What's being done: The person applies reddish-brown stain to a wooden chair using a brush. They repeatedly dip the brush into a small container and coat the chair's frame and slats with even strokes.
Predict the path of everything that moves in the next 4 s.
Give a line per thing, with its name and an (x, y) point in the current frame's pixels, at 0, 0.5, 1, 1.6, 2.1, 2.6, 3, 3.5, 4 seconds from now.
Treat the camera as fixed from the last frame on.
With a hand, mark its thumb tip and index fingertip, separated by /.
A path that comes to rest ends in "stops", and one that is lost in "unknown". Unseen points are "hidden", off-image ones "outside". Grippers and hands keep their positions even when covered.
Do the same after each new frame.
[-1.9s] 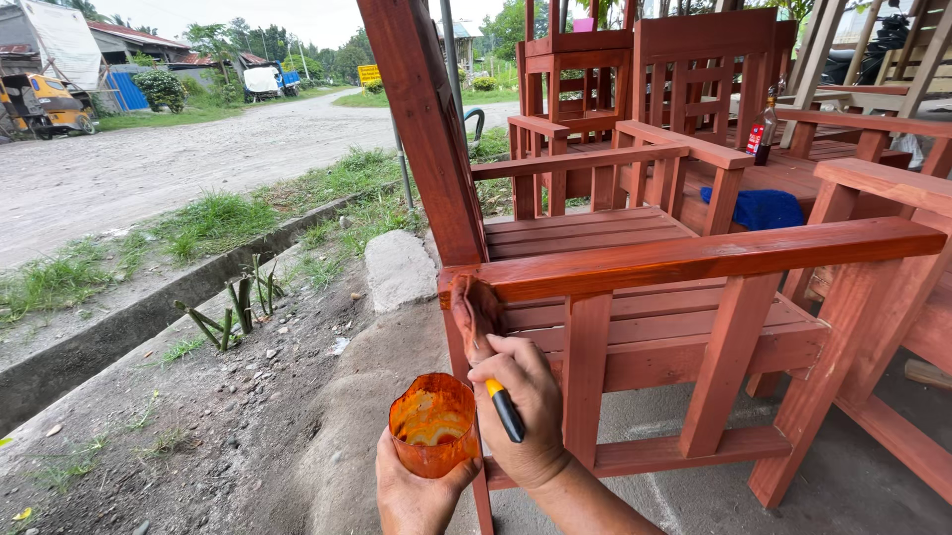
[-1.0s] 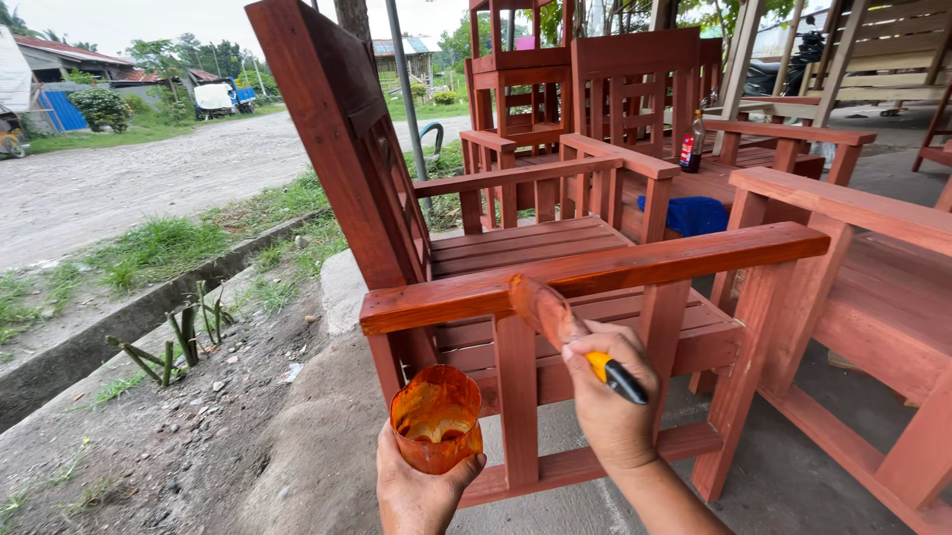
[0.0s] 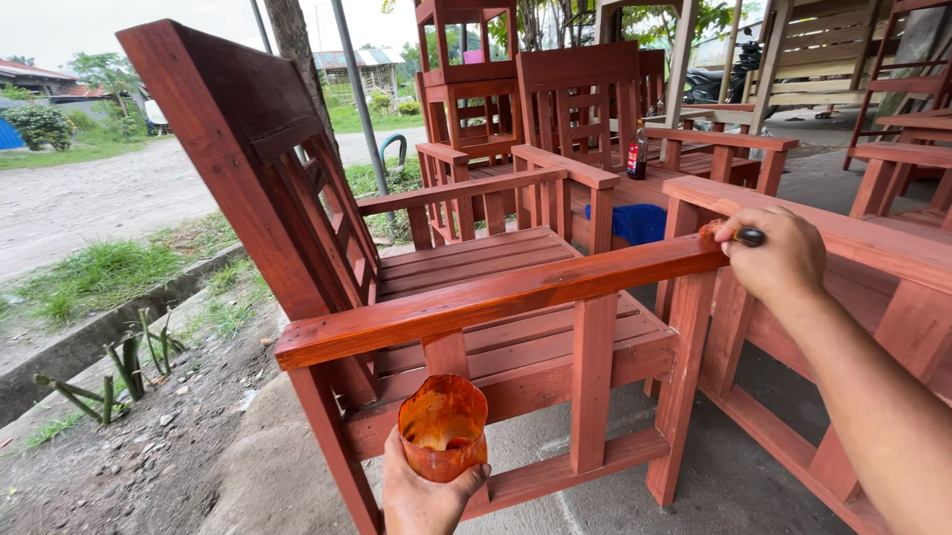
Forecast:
orange-stained plastic cup: (443, 428) (397, 466) (335, 506) (337, 489) (337, 486) (328, 491) (321, 491) (325, 478) (333, 478)
cloth-wrapped brush with yellow and black handle: (729, 233) (473, 270) (435, 413) (408, 412) (419, 409) (398, 393) (404, 392) (404, 381) (398, 403)
left hand: (490, 462)/(420, 409) (443, 496)/(357, 452) (387, 528)/(309, 482) (384, 518)/(305, 477) (389, 518)/(305, 476) (382, 517)/(295, 481) (372, 523)/(286, 488) (374, 510)/(295, 469) (380, 517)/(306, 477)
right hand: (723, 243)/(720, 235) (462, 288)/(459, 287) (429, 424)/(432, 422) (409, 424)/(409, 426) (411, 412)/(416, 411) (394, 416)/(398, 412) (396, 410)/(401, 408) (396, 389)/(399, 387) (405, 416)/(398, 411)

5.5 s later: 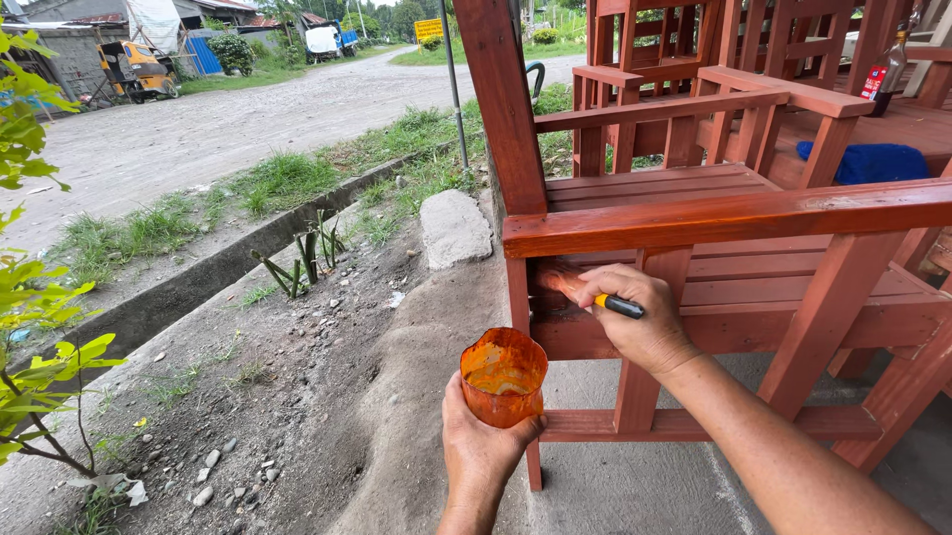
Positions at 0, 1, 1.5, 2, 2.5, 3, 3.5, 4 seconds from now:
orange-stained plastic cup: (503, 377) (512, 384) (515, 374) (491, 387) (483, 376) (482, 372) (500, 377) (488, 378)
cloth-wrapped brush with yellow and black handle: (586, 293) (554, 311) (563, 297) (563, 347) (579, 370) (592, 367) (589, 427) (584, 416)
left hand: (547, 418)/(473, 367) (554, 428)/(476, 375) (557, 412)/(475, 367) (539, 418)/(456, 378) (524, 409)/(458, 372) (525, 404)/(453, 366) (536, 416)/(460, 366) (526, 414)/(450, 373)
right hand: (589, 304)/(586, 301) (561, 312)/(554, 314) (558, 304)/(561, 297) (554, 346)/(563, 345) (576, 382)/(588, 381) (588, 382)/(597, 380) (581, 435)/(589, 431) (576, 424)/(583, 422)

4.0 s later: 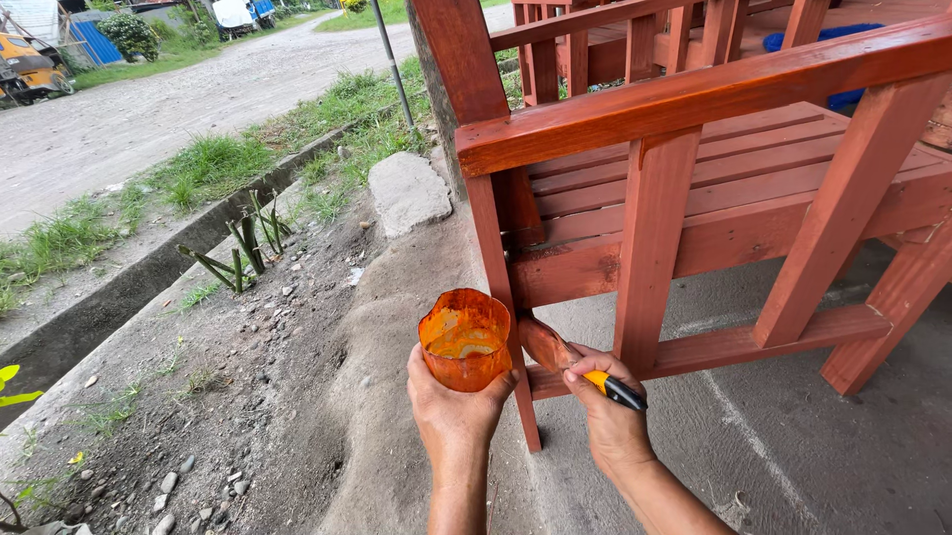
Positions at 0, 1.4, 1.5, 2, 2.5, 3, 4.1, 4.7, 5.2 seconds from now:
cloth-wrapped brush with yellow and black handle: (576, 364) (583, 372) (588, 351) (580, 373) (592, 357) (574, 371) (588, 385) (576, 366) (585, 372)
right hand: (568, 375)/(575, 371) (583, 364)/(592, 359) (591, 351)/(603, 347) (574, 369)/(580, 368) (588, 369)/(585, 363) (570, 370)/(575, 367) (595, 407)/(580, 390) (566, 362)/(575, 360) (576, 363)/(587, 357)

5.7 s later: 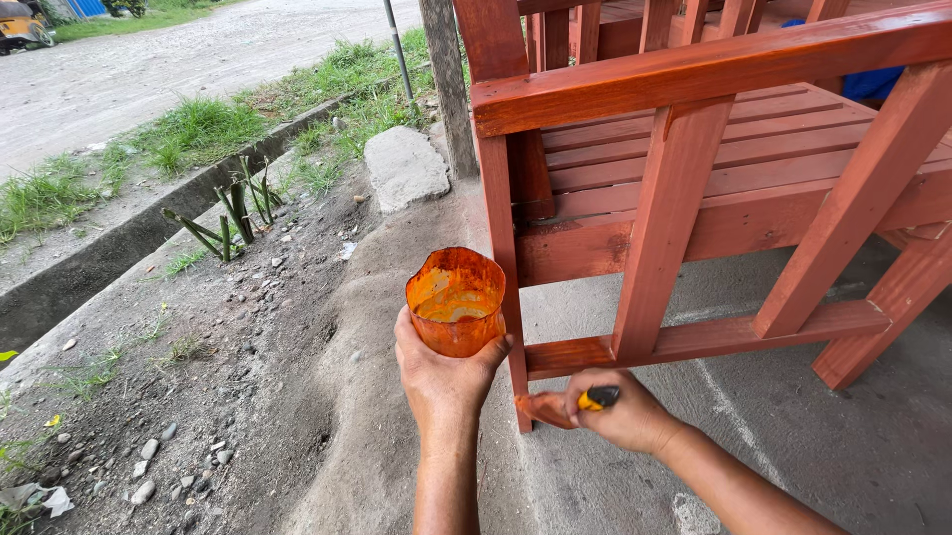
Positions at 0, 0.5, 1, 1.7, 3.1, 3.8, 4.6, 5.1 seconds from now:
orange-stained plastic cup: (455, 302) (437, 305) (429, 309) (445, 313) (520, 336) (502, 328) (451, 323) (452, 324)
cloth-wrapped brush with yellow and black handle: (570, 406) (550, 286) (536, 341) (537, 239) (572, 356) (662, 270) (593, 286) (553, 309)
left hand: (510, 339)/(413, 303) (489, 339)/(392, 307) (484, 345)/(381, 313) (498, 346)/(392, 314) (570, 387)/(487, 295) (542, 377)/(468, 305) (502, 359)/(426, 308) (502, 358)/(428, 316)
right hand: (570, 416)/(571, 414) (560, 297)/(548, 301) (546, 359)/(532, 364) (551, 260)/(531, 252) (573, 369)/(574, 376) (686, 273)/(700, 263) (588, 304)/(596, 300) (538, 335)/(541, 325)

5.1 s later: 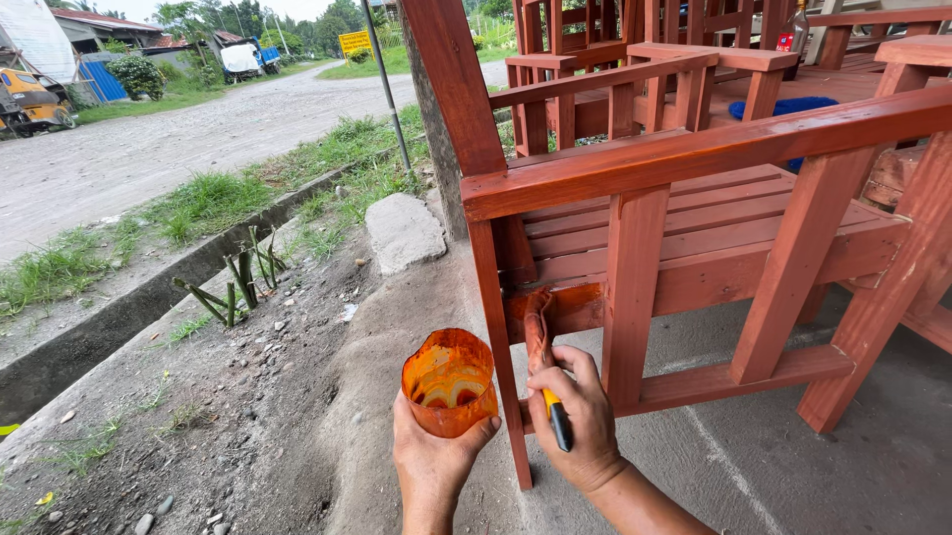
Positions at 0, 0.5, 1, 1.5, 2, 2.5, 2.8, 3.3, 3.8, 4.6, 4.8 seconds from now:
orange-stained plastic cup: (449, 382) (463, 377) (467, 375) (468, 376) (467, 376) (468, 375) stops
cloth-wrapped brush with yellow and black handle: (543, 364) (589, 390) (586, 356) (597, 351) (562, 360) (610, 371) (550, 396) (550, 393) (606, 358) (602, 354) (596, 348)
left hand: (497, 413)/(427, 375) (511, 411)/(444, 371) (516, 413)/(445, 367) (518, 411)/(447, 361) (516, 413)/(444, 365) (516, 412)/(444, 363) (517, 411)/(443, 363) (516, 409)/(446, 367) (522, 418)/(447, 364) stops
right hand: (530, 390)/(533, 379) (561, 408)/(575, 404) (557, 373)/(570, 370) (569, 365)/(582, 363) (562, 385)/(565, 382) (594, 391)/(596, 387) (546, 413)/(547, 409) (537, 408)/(541, 406) (585, 383)/(592, 381) (578, 378)/(591, 376) (574, 358)/(584, 356)

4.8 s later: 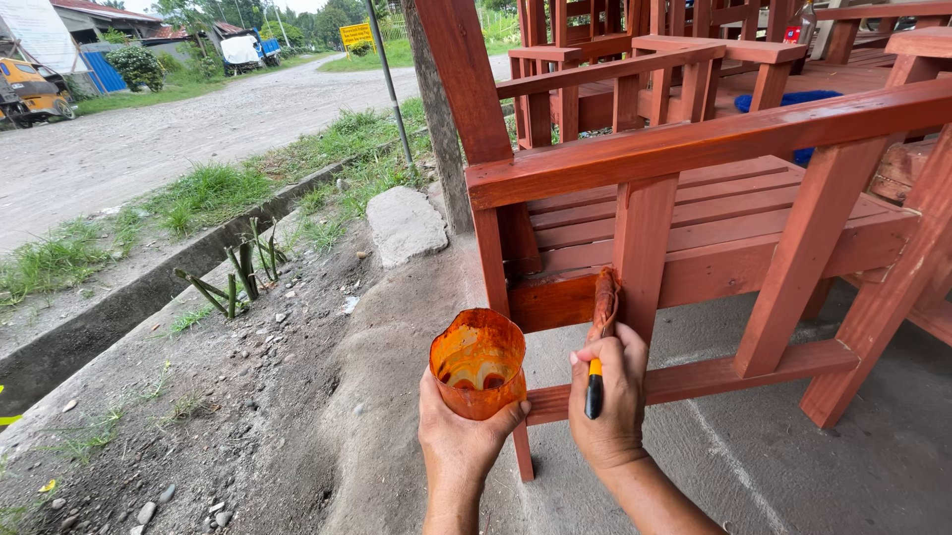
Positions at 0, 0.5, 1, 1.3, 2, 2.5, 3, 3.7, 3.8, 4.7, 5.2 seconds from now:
orange-stained plastic cup: (478, 364) (477, 367) (476, 368) (483, 367) (483, 362) (481, 361) (467, 366) (474, 364) (476, 363) (499, 379) (487, 385)
cloth-wrapped brush with yellow and black handle: (599, 340) (573, 382) (588, 358) (547, 297) (553, 279) (544, 272) (540, 278) (558, 302) (584, 283) (534, 392) (561, 342)
left hand: (528, 404)/(454, 354) (526, 404)/(449, 353) (527, 406)/(455, 356) (533, 403)/(460, 356) (535, 397)/(460, 350) (530, 397)/(458, 350) (517, 400)/(442, 357) (524, 401)/(445, 350) (527, 401)/(447, 348) (549, 429)/(468, 355) (527, 421)/(468, 371)
right hand: (578, 350)/(587, 348) (550, 403)/(559, 400) (587, 373)/(588, 370) (556, 307)/(552, 302) (559, 290)/(554, 290) (544, 281)/(542, 279) (545, 279)/(540, 281) (558, 297)/(553, 305) (582, 288)/(579, 294) (531, 417)/(531, 405) (561, 356)/(570, 359)

